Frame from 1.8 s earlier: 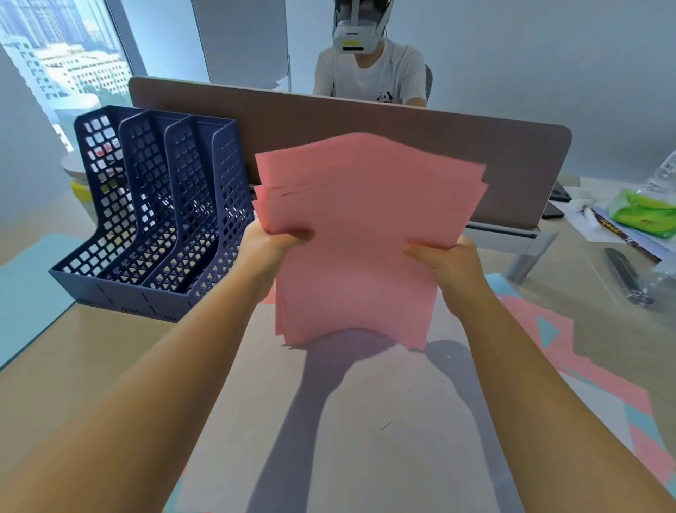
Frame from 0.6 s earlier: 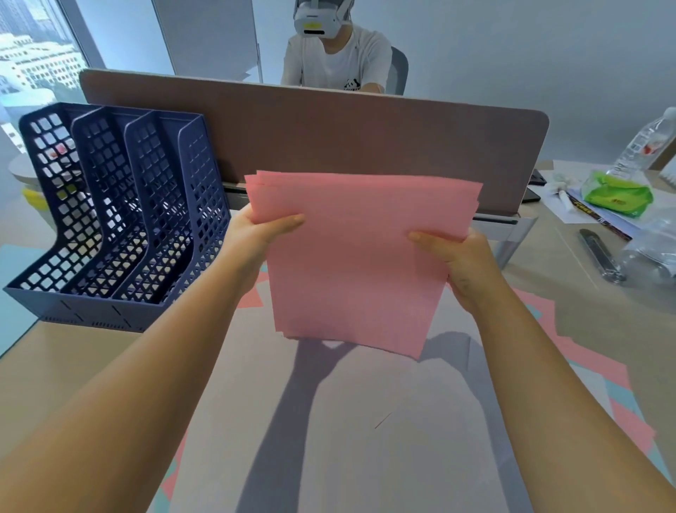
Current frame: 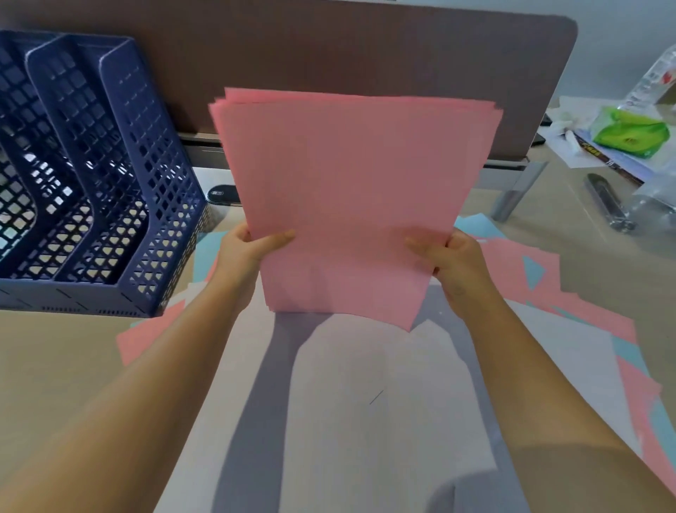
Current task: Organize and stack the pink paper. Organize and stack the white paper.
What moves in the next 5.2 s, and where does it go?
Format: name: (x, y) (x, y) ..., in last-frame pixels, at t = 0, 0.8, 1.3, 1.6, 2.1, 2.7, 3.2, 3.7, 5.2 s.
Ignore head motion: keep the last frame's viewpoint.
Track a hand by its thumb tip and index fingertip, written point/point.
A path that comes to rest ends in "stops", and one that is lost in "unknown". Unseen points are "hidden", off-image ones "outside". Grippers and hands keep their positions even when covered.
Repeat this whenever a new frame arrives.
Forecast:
stack of pink paper: (351, 206) (358, 208) (369, 195) (365, 200) (99, 182) outside outside outside (16, 407)
stack of white paper: (354, 400) (354, 400) (354, 400) (354, 400) (354, 400) (354, 400) (354, 400) (354, 400) (345, 387)
left hand: (295, 238)/(290, 212) (298, 185)/(289, 149) (319, 253)/(309, 225) (304, 270)/(299, 251) (31, 265)/(27, 259) outside outside outside (285, 380)/(244, 352)
right hand: (396, 243)/(401, 226) (410, 182)/(424, 166) (404, 257)/(407, 243) (401, 270)/(402, 255) (213, 214)/(193, 205) (28, 296)/outside (52, 383)/(17, 394) (73, 416)/(58, 420) (400, 345)/(434, 343)

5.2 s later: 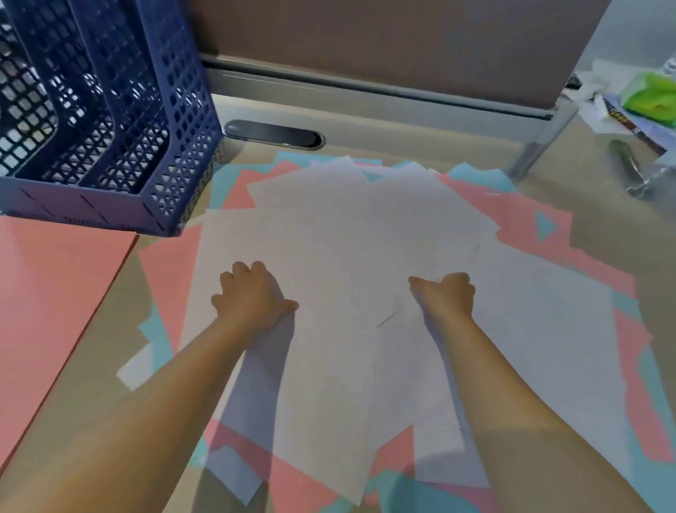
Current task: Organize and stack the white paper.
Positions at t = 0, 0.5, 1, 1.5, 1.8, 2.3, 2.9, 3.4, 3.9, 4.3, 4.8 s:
stack of white paper: (354, 312) (338, 296) (328, 289) (339, 276) (323, 281) (305, 284) (271, 288) (248, 282) (389, 268) (453, 308) (473, 318)
left hand: (297, 302)/(259, 275) (290, 301)/(275, 282) (291, 300)/(273, 276) (261, 263)/(253, 261) (255, 244)/(241, 252) (271, 254)/(235, 230) (223, 277)/(213, 275) (203, 263)/(202, 262) (319, 252)/(321, 247) (363, 277)/(362, 273) (363, 280)/(365, 286)
right hand: (409, 280)/(441, 283) (406, 277)/(442, 267) (403, 269)/(445, 258) (453, 269)/(459, 260) (418, 288)/(438, 281) (357, 282)/(394, 260) (350, 279)/(362, 261) (322, 265)/(327, 256) (437, 255)/(444, 249) (496, 296)/(532, 285) (463, 286)/(487, 263)

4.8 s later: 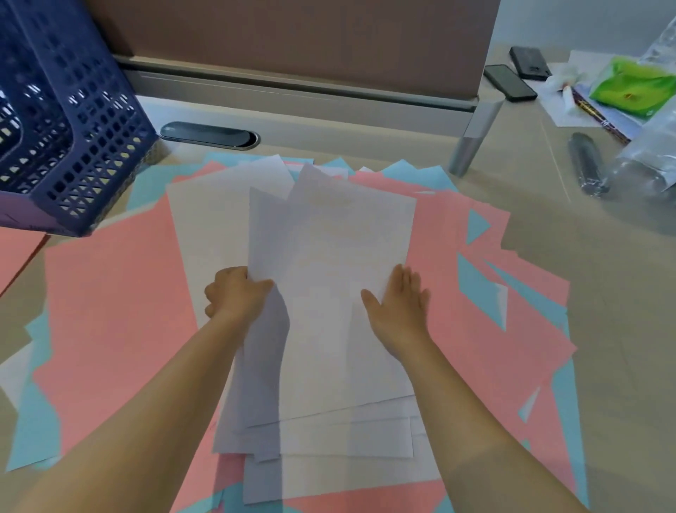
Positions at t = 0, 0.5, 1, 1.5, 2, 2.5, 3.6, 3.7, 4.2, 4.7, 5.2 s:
stack of white paper: (327, 323) (293, 304) (277, 294) (251, 302) (259, 337) (219, 283) (101, 78) (117, 117) (159, 160) (192, 138) (238, 142)
left hand: (261, 281)/(261, 288) (214, 267)/(210, 271) (196, 238)/(204, 245) (170, 264)/(167, 271) (186, 319)/(190, 322) (127, 285)/(125, 258) (11, 123)/outside (28, 128)/outside (75, 154)/(57, 116) (138, 207)/(136, 175) (185, 216)/(180, 199)
right hand: (367, 289)/(401, 265) (348, 276)/(376, 261) (332, 269)/(345, 260) (315, 253)/(318, 245) (310, 285)/(312, 294) (277, 259)/(269, 248) (211, 120)/(215, 76) (208, 125)/(212, 83) (215, 136)/(203, 111) (242, 182)/(239, 160) (279, 207)/(284, 191)

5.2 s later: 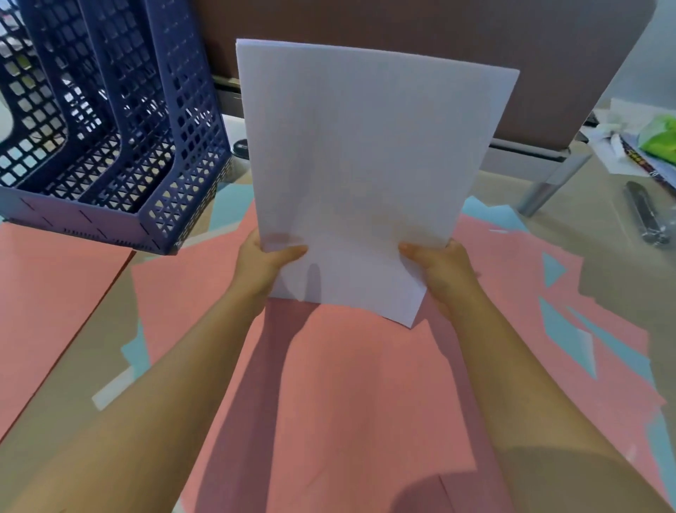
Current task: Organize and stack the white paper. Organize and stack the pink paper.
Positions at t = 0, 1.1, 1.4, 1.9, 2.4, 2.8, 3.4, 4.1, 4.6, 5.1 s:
stack of white paper: (359, 180) (195, 390) (168, 404) (157, 378) stops
bunch of pink paper sheets: (370, 376) (370, 376) (370, 376) (370, 376) (370, 376) (441, 390) (462, 377) (431, 370) (419, 353) (408, 355)
left hand: (307, 251)/(297, 231) (68, 403)/(68, 396) (37, 398)/(46, 395) (67, 357)/(76, 329) (297, 345)/(302, 313) (365, 374)/(338, 323) (438, 372)/(418, 322) (380, 346)/(354, 312) (373, 307)/(353, 271) (357, 304)/(323, 262)
right hand: (395, 246)/(401, 231) (261, 351)/(257, 338) (237, 376)/(222, 374) (251, 351)/(270, 321) (450, 372)/(454, 344) (512, 382)/(542, 350) (496, 360)/(531, 340) (464, 352)/(489, 338) (476, 316)/(487, 301) (450, 329)/(482, 311)

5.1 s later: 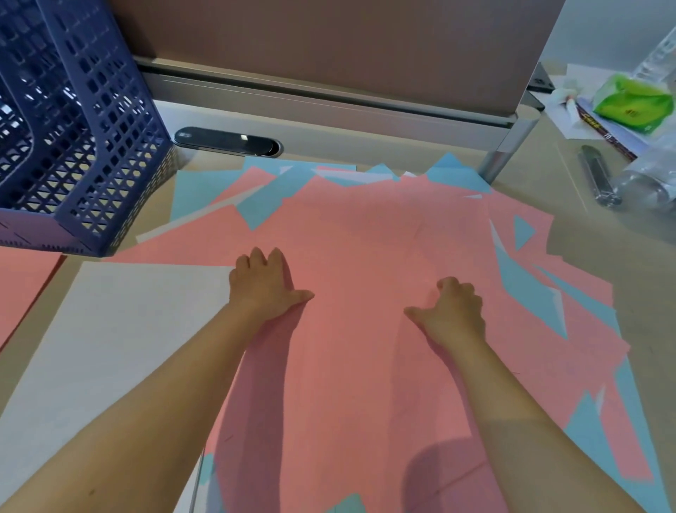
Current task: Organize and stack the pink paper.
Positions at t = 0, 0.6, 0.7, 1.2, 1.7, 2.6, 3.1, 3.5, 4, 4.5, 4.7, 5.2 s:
bunch of pink paper sheets: (364, 338) (359, 324) (357, 321) (363, 313) (377, 335) (359, 348) (369, 345) (365, 357) (371, 354) (385, 325) (385, 317) (377, 335)
left hand: (311, 291)/(274, 251) (304, 274)/(260, 234) (302, 271)/(256, 235) (298, 251)/(285, 232) (295, 287)/(288, 286) (253, 317)/(243, 318) (272, 306)/(248, 307) (281, 325)/(243, 307) (313, 361)/(312, 355) (315, 317)/(306, 305) (321, 309)/(321, 302) (313, 330)/(324, 325)
right hand: (407, 307)/(439, 286) (418, 297)/(417, 291) (423, 286)/(422, 284) (435, 274)/(444, 263) (446, 316)/(478, 301) (420, 324)/(422, 311) (442, 305)/(452, 292) (432, 326)/(430, 314) (438, 327)/(434, 317) (459, 314)/(467, 286) (463, 301)/(453, 286) (432, 331)/(426, 322)

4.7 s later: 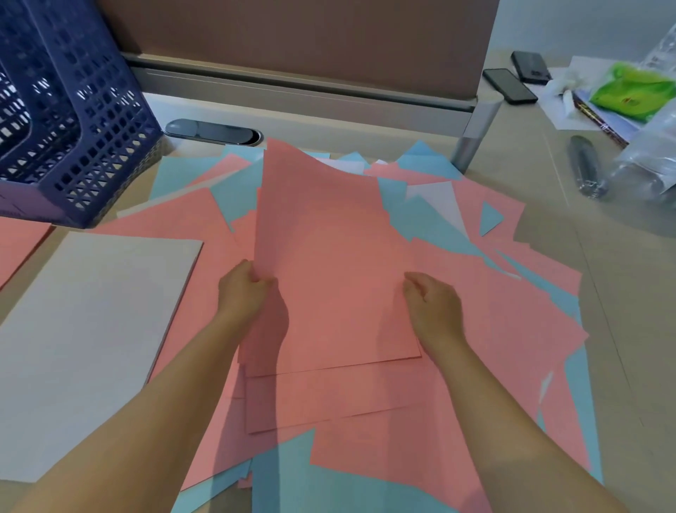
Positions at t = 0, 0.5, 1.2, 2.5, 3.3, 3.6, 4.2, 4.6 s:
bunch of pink paper sheets: (330, 291) (318, 306) (322, 335) (336, 344) (316, 341) (327, 357) (315, 333) (311, 336)
left hand: (270, 281)/(272, 275) (259, 299)/(266, 294) (262, 315)/(256, 285) (268, 319)/(267, 305) (241, 305)/(229, 312) (266, 307)/(262, 307) (237, 317)/(236, 290) (233, 316)/(240, 298)
right hand: (409, 280)/(406, 267) (377, 308)/(375, 300) (374, 304)/(402, 283) (416, 301)/(437, 283) (419, 305)/(415, 308) (383, 308)/(397, 298) (381, 300)/(409, 275) (376, 296)/(393, 288)

